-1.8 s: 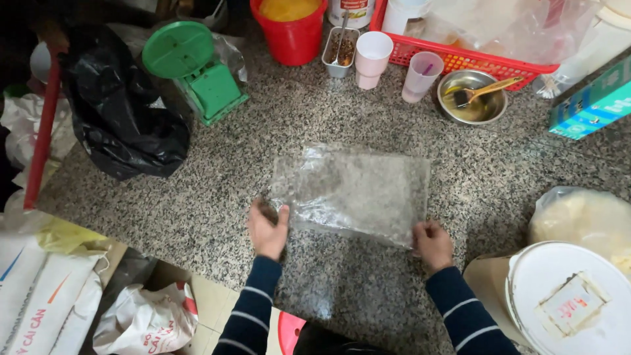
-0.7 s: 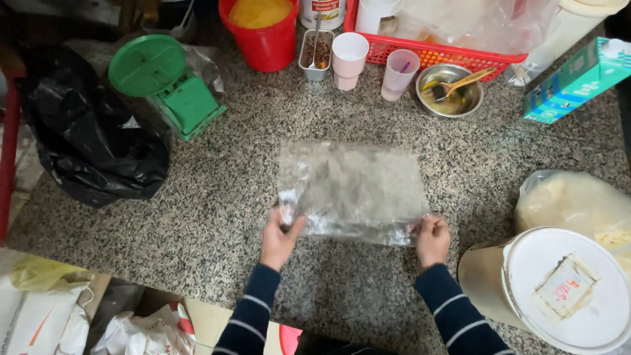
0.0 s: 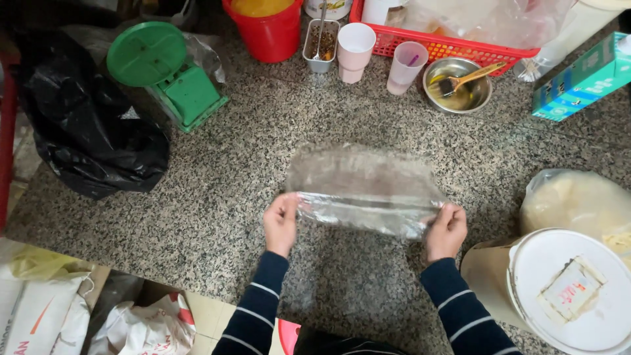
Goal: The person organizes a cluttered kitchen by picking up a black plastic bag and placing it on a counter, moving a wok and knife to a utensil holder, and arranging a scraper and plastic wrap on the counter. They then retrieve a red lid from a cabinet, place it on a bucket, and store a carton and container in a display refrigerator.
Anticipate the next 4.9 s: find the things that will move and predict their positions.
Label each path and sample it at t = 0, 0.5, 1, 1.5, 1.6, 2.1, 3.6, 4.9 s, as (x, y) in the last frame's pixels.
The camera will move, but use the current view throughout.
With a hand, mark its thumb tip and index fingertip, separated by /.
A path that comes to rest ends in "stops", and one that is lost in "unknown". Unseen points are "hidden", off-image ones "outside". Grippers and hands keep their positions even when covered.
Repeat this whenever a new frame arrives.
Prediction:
clear plastic sheet: (363, 189) (359, 180) (377, 197) (379, 199) (377, 203) (381, 192) (326, 214) (341, 214)
left hand: (291, 194)/(298, 199) (261, 153)/(272, 160) (273, 162)/(278, 145) (288, 212)/(287, 203) (292, 212)/(288, 204) (247, 204)/(226, 138) (282, 198)/(280, 191) (340, 176)/(344, 154)
right hand: (454, 205)/(442, 212) (490, 114)/(481, 127) (486, 133)/(483, 141) (460, 173)/(458, 181) (463, 173)/(459, 180) (558, 141)/(565, 98) (382, 189)/(382, 196) (341, 225)/(359, 196)

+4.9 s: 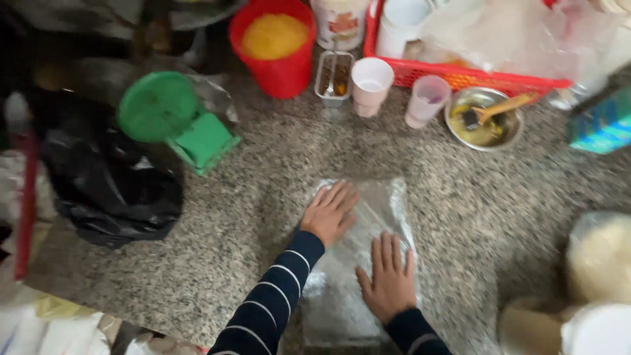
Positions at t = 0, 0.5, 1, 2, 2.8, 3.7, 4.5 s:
clear plastic sheet: (215, 97) (205, 94) (227, 103) (337, 266) (329, 326) outside outside
left hand: (355, 216)/(359, 191) (253, 109)/(250, 111) (261, 111)/(261, 104) (248, 287)/(284, 263) (256, 286)/(219, 250) (283, 271)/(298, 258) (269, 288)/(264, 290)
right hand: (357, 270)/(376, 239) (365, 266)/(374, 242) (378, 236)/(385, 213) (377, 218)/(357, 219) (408, 242)/(387, 234) (570, 237)/(554, 258) (518, 243)/(590, 186)

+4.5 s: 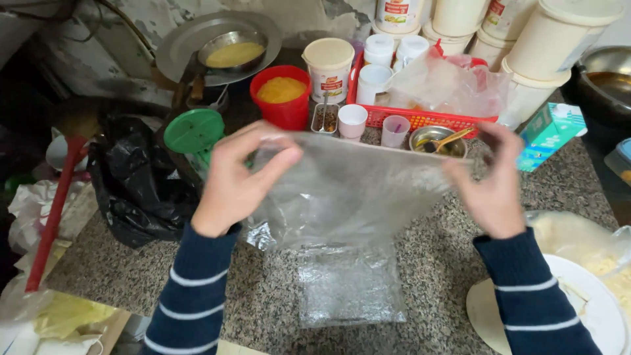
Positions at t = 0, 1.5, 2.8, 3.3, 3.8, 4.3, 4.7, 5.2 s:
clear plastic sheet: (345, 187) (352, 234) (394, 177) (394, 177) hidden hidden hidden hidden
clear plastic sheet: (436, 85) (436, 85) (445, 41) (343, 142) (342, 257) (345, 259) (338, 257) (317, 238)
left hand: (297, 150)/(294, 154) (337, 178)/(336, 164) (385, 39)/(386, 22) (279, 86)/(268, 54) (296, 193)/(293, 181) (313, 212)/(308, 191) (297, 221)/(290, 216) (270, 250)/(269, 250)
right hand: (440, 168)/(472, 130) (389, 255)/(400, 262) (433, 178)/(446, 172) (376, 209)/(380, 192) (380, 279)/(388, 283) (360, 288)/(365, 265) (342, 272)/(351, 259) (303, 281)/(303, 259)

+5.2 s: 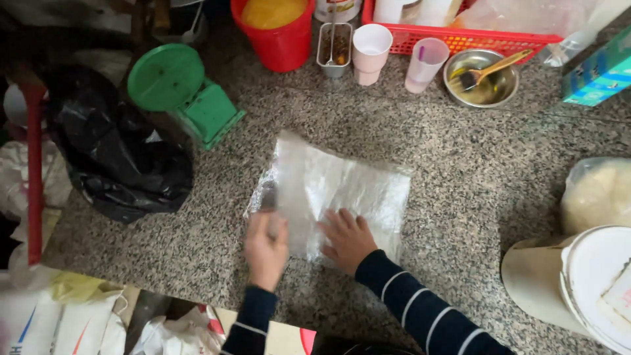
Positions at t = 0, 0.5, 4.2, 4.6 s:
clear plastic sheet: (335, 202) (364, 212) outside outside
left hand: (283, 222)/(281, 220) (386, 258)/(387, 252) (364, 161)/(376, 147) (353, 175)/(358, 197)
right hand: (321, 247)/(320, 223) (423, 229)/(422, 220) (361, 164)/(356, 142) (360, 208)/(355, 187)

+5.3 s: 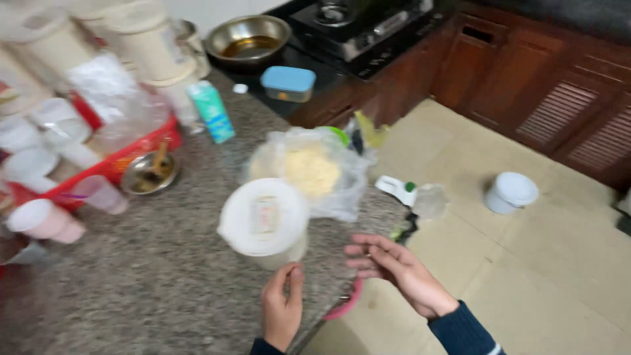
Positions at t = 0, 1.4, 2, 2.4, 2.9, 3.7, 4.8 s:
left hand: (297, 276)/(303, 271) outside outside outside outside outside outside
right hand: (369, 251)/(350, 242) outside outside outside outside outside outside

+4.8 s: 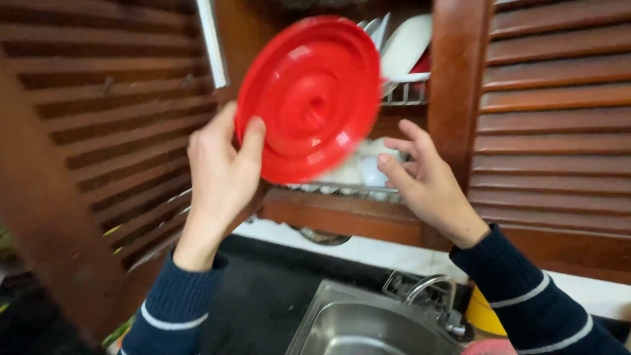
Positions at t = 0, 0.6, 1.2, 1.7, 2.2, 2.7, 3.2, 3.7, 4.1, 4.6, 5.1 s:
louvered wooden cabinet door: (104, 128) (104, 128) (266, 286) hidden hidden hidden hidden hidden hidden hidden hidden
round red plastic lid: (309, 101) (308, 268) outside hidden hidden hidden hidden hidden hidden hidden hidden
left hand: (255, 120)/(262, 120) (12, 279)/outside outside/(246, 316) unknown
right hand: (385, 162)/(400, 125) (365, 266)/(354, 269) outside unknown

